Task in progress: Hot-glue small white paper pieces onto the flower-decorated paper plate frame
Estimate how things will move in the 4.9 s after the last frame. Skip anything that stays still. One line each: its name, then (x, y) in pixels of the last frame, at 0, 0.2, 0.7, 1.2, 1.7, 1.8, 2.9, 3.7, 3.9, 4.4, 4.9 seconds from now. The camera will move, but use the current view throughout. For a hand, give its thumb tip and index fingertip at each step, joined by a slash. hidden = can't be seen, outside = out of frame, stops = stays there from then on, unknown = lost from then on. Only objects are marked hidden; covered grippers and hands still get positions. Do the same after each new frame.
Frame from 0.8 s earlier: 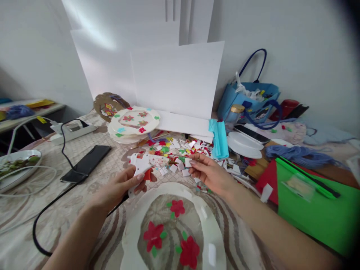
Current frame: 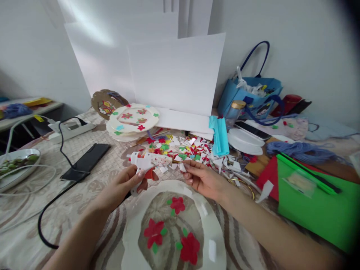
white hot glue gun: (143, 163) (145, 165) (145, 165) (145, 165) (143, 163) (143, 163) (144, 163) (142, 162) (138, 160) (125, 156) (130, 157)
small white paper square: (182, 167) (183, 168) (184, 166) (184, 165) (183, 166) (183, 167) (183, 168) (184, 167) (187, 163) (175, 177) hidden
left hand: (145, 173)/(140, 184) (147, 174)/(144, 182) (147, 175)/(138, 186) (147, 176)/(141, 187) (145, 173)/(142, 183) (145, 174)/(142, 183) (146, 173)/(143, 183) (145, 171)/(141, 181) (141, 166)/(141, 174) (133, 158)/(134, 164) (137, 160)/(137, 167)
right hand: (185, 168)/(185, 164) (185, 169)/(186, 165) (186, 167)/(187, 163) (186, 166)/(186, 162) (186, 167)/(185, 163) (186, 167)/(185, 163) (186, 167)/(185, 165) (187, 168)/(185, 164) (189, 165)/(187, 162) (176, 176)/(175, 175) (175, 181)/(172, 186)

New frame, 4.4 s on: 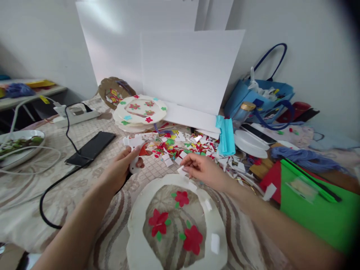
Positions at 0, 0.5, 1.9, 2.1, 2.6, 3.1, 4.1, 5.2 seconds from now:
right hand: (184, 170)/(182, 169) (181, 175)/(179, 180) (181, 177)/(179, 184) (180, 179)/(179, 186) stops

